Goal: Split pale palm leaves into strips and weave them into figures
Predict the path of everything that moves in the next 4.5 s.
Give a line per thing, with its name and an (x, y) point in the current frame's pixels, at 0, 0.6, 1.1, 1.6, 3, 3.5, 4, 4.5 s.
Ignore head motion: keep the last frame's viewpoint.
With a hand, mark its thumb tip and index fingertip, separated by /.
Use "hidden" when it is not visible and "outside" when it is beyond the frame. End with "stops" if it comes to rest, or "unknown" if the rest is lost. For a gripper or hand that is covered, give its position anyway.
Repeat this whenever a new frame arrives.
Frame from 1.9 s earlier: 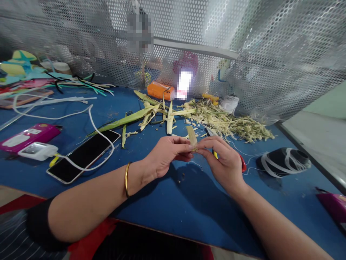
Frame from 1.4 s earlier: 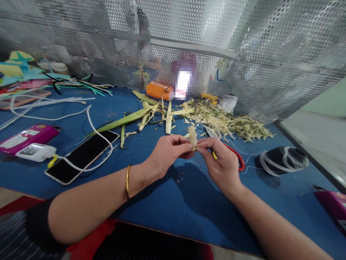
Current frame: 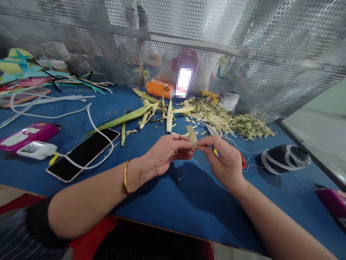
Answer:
short pale palm leaf strip: (192, 136) (194, 138) (195, 140) (193, 139) (196, 140) (194, 144) (194, 142) (198, 143)
left hand: (196, 145)/(192, 144) (198, 145)/(196, 145) (200, 148)/(198, 147) (197, 146)/(194, 146) (198, 145)/(196, 147) (196, 142)/(195, 148) (197, 143)/(196, 147) (199, 145)/(200, 146)
right hand: (202, 146)/(197, 147) (202, 145)/(200, 147) (202, 144)/(205, 146) (201, 145)/(197, 147) (200, 144)/(201, 145) (200, 148)/(195, 150) (198, 147)/(198, 150) (200, 146)/(202, 149)

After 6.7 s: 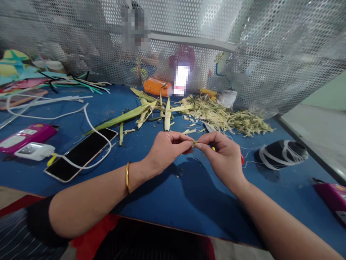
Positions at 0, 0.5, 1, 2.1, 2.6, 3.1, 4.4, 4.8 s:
short pale palm leaf strip: (194, 144) (195, 143) (193, 145) (197, 140) (188, 148) (190, 159) (190, 156) (194, 149)
piece of thin white thread: hidden hidden hidden hidden (265, 162) (254, 144) (240, 135) (231, 142)
left hand: (195, 144)/(197, 143) (195, 144)/(195, 143) (194, 145)/(194, 144) (199, 136)/(196, 139) (190, 148)/(185, 158) (193, 157)/(184, 168) (194, 153)/(184, 164) (214, 133)/(212, 144)
right hand: (197, 142)/(200, 145) (196, 142)/(197, 137) (195, 146)/(197, 149) (199, 140)/(198, 143) (191, 150)/(189, 153) (214, 157)/(214, 155) (248, 134)/(245, 134) (256, 138)/(246, 134)

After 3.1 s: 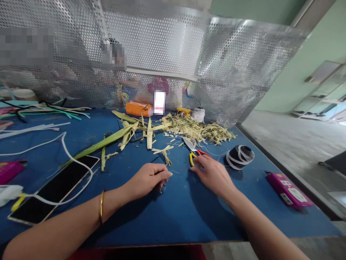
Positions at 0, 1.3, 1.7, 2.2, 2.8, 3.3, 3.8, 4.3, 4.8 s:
short pale palm leaf strip: (170, 174) (170, 171) (173, 165) (176, 158) (179, 150) (180, 150) (179, 150) (155, 148) (167, 152)
red and yellow scissors: (195, 153) (195, 153) (195, 153) (195, 153) (207, 183) (236, 197) (218, 174) (206, 159) (200, 153)
piece of thin white thread: (214, 154) (208, 147) (201, 155) (201, 154) (190, 157) (188, 159) (186, 152) (164, 180) (160, 173)
left hand: (173, 172)/(167, 183) (173, 169)/(166, 179) (185, 150)/(186, 158) (192, 148)/(190, 157) (181, 150)/(179, 157) (181, 150)/(179, 157) (180, 150)/(178, 156) (156, 148)/(151, 158) (170, 151)/(166, 160)
right hand: (193, 168)/(192, 166) (215, 145)/(214, 145) (215, 149)/(210, 146) (213, 152)/(210, 147) (216, 193)/(209, 172) (237, 194)/(225, 192) (209, 173)/(210, 168) (207, 162)/(208, 156) (166, 163)/(164, 159)

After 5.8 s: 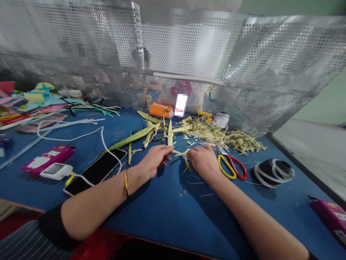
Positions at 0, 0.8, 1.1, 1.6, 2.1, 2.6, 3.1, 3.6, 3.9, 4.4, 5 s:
left hand: (175, 146)/(174, 151) (181, 148)/(183, 154) (179, 146)/(185, 150) (182, 150)/(186, 154) (190, 160)/(191, 165) (190, 160)/(192, 166) (189, 156)/(189, 165) (190, 159)/(188, 156) (191, 160)/(191, 158) stops
right hand: (189, 153)/(190, 157) (200, 158)/(189, 155) (214, 145)/(207, 142) (195, 155)/(194, 159) (189, 162)/(189, 163) (193, 162)/(185, 164) (195, 159)/(192, 160) (192, 161)/(191, 162) (191, 164)/(188, 162) (192, 167)/(185, 164) (183, 173)/(177, 170)

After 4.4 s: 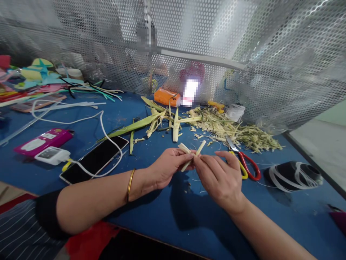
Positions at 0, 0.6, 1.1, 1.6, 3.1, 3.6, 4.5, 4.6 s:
woven palm leaf figure: (194, 155) (192, 154) (195, 157) (193, 161) (191, 163) stops
left hand: (202, 155)/(200, 158) (199, 156)/(200, 156) (199, 156)/(200, 160) (202, 160)/(203, 158) (193, 161)/(194, 165) (197, 162)/(195, 163) stops
right hand: (200, 163)/(192, 159) (190, 169)/(183, 165) (199, 155)/(201, 160) (198, 155)/(200, 159) (207, 159)/(196, 158) (200, 161)/(193, 160) (200, 160)/(196, 165) (199, 160)/(195, 163)

